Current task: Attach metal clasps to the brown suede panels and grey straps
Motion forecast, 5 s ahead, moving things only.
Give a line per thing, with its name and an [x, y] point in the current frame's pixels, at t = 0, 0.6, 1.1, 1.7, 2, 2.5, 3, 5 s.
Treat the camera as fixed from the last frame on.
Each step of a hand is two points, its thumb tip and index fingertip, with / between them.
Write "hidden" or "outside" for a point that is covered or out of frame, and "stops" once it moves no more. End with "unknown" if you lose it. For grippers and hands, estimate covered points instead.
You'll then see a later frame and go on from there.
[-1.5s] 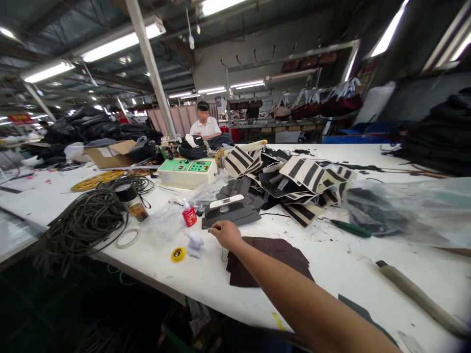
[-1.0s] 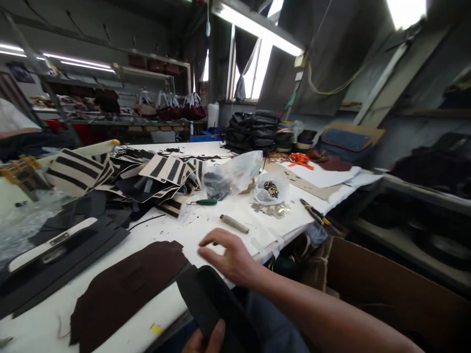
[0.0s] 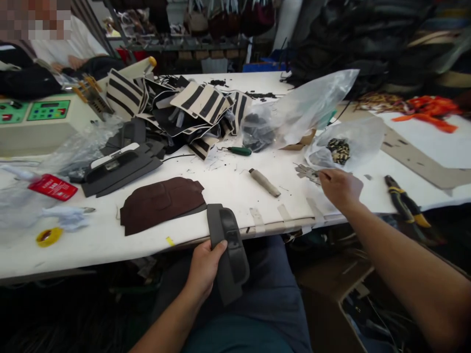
small metal backing plate: [319, 175] [234, 240] [233, 240] [232, 239] [232, 238] [233, 239] [234, 238] hidden
right hand: [318, 171]/[318, 176] [240, 249]/[233, 245] [238, 249]/[234, 247] [238, 248]/[232, 245] [238, 248]/[231, 245] [241, 246]/[237, 243] [238, 244]/[239, 245] unknown

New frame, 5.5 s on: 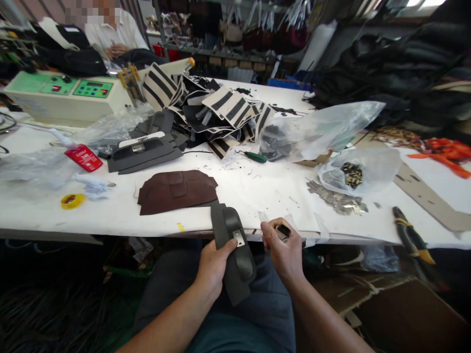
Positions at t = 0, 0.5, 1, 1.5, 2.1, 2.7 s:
grey-backed bag panel: [234, 252] [239, 266] [245, 253] [244, 256] [246, 262] [249, 258]
tape-wrapped hand tool: [282, 231] [274, 253] [286, 192] [264, 214] [252, 224] [248, 224]
left hand: [240, 238]/[235, 239] [214, 250]/[197, 229] [239, 243]/[238, 249] [242, 236]/[240, 247] [242, 236]/[241, 246] [245, 236]/[243, 246]
right hand: [259, 225]/[264, 235] [270, 269]/[266, 265] [264, 188]/[270, 195] [270, 188]/[269, 203] [236, 213]/[243, 227] [237, 211]/[242, 227]

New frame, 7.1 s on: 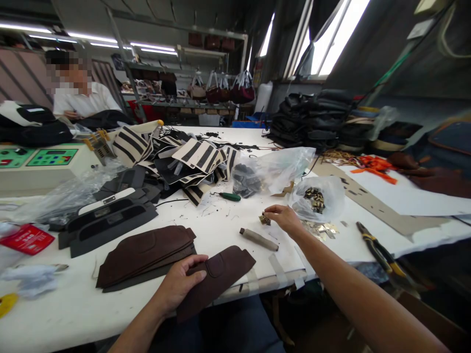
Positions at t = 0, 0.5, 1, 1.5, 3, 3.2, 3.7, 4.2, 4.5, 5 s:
brown suede panel with grey backing: [216, 277] [214, 275] [215, 273] [215, 273] [215, 273] [215, 273] [215, 273] [215, 273] [213, 269] [217, 266]
brass clasp: [265, 219] [251, 233] [206, 274] [196, 309] [202, 340] [210, 331] [214, 320] [213, 329] [223, 282] [220, 267]
left hand: [207, 272]/[208, 259] [202, 271]/[204, 257] [202, 284]/[201, 267] [191, 320]/[198, 294] [207, 316]/[198, 335] [206, 308]/[203, 328] [214, 333]/[214, 307] [211, 341]/[214, 324] [201, 289]/[198, 266] [207, 278]/[202, 265]
right hand: [264, 214]/[265, 213] [251, 225]/[251, 221] [213, 269]/[213, 260] [209, 325]/[198, 328] [209, 352]/[200, 339] [213, 332]/[210, 328] [215, 324]/[216, 324] [214, 331]/[215, 337] [224, 282]/[225, 285] [223, 268]/[223, 271]

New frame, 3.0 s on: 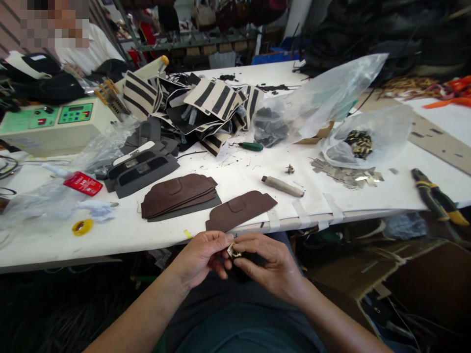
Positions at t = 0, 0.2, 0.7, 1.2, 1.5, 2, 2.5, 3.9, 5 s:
brown suede panel with grey backing: [240, 211] [240, 211] [240, 211] [240, 211] [238, 206] [241, 206] [241, 216] [257, 240] [249, 249]
brass clasp: [232, 251] [238, 246] [241, 240] [241, 245] [248, 215] [244, 206] [250, 209] [270, 239] [265, 238]
left hand: [235, 236]/[228, 249] [233, 231]/[232, 245] [242, 248]/[241, 232] [239, 253]/[241, 242] [227, 221]/[223, 205] [232, 216]/[226, 206] [237, 215]/[243, 209] [255, 242]/[261, 222] [252, 248]/[255, 244]
right hand: [238, 259]/[230, 249] [241, 248]/[238, 244] [243, 242]/[243, 242] [242, 245]/[243, 249] [249, 215]/[250, 218] [247, 206]/[247, 210] [253, 210]/[253, 213] [274, 243]/[273, 247] [269, 242]/[270, 246]

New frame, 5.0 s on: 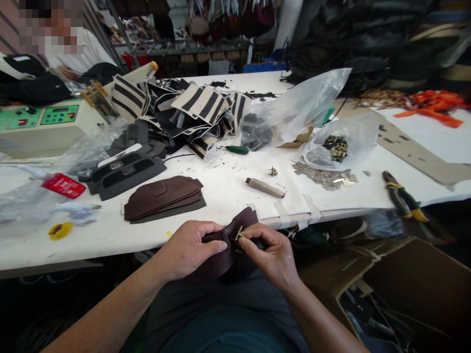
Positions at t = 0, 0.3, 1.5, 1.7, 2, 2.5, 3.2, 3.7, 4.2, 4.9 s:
brown suede panel with grey backing: [224, 245] [223, 245] [232, 251] [228, 256] [227, 261] [217, 261] [209, 269] [204, 277] [202, 268] [211, 242]
brass clasp: [239, 234] [239, 234] [228, 259] [226, 264] [224, 265] [221, 266] hidden hidden hidden hidden
left hand: [226, 244]/[231, 241] [227, 244]/[235, 241] [215, 250]/[228, 248] [214, 256]/[226, 254] [213, 259]/[223, 261] [210, 260]/[218, 253] [206, 264]/[212, 261] [202, 273]/[210, 273] [199, 268]/[207, 272] [201, 258]/[208, 258]
right hand: [242, 238]/[243, 242] [241, 237]/[242, 243] [236, 256]/[236, 241] [232, 260]/[235, 248] [233, 257]/[237, 258] [229, 262]/[239, 264] [225, 271]/[217, 260] [221, 279]/[217, 273] [227, 268]/[214, 264] [215, 256]/[218, 246]

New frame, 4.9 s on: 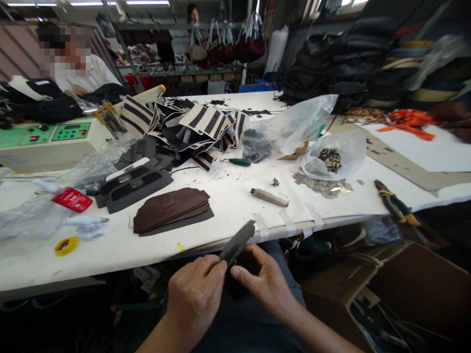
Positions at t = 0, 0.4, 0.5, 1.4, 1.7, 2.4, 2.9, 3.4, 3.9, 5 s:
brown suede panel with grey backing: [232, 250] [222, 242] [225, 246] [229, 245] [230, 244] [228, 247] [227, 245] stops
tape-wrapped hand tool: [269, 197] [269, 197] [269, 197] [269, 197] [269, 197] [269, 197] [269, 197] [269, 197] [269, 197] [254, 211]
small metal backing plate: hidden hidden hidden hidden hidden [332, 191] [232, 239] [230, 236] [230, 237] [234, 240]
left hand: [220, 267]/[226, 267] [231, 291]/[235, 263] [231, 288]/[236, 261] [223, 273]/[240, 253] [223, 264]/[239, 253] [222, 277]/[234, 250] [225, 282]/[231, 249] [226, 282]/[233, 245] [229, 282]/[235, 244] [229, 277]/[235, 244]
right hand: [234, 265]/[235, 255] [236, 241]/[229, 241] [238, 240]/[233, 243] [299, 209]/[298, 214] [329, 194]/[330, 193] [337, 187]/[339, 190] [234, 236]/[235, 237] [233, 236]/[231, 237] [232, 236]/[230, 239] [258, 197]/[251, 192]

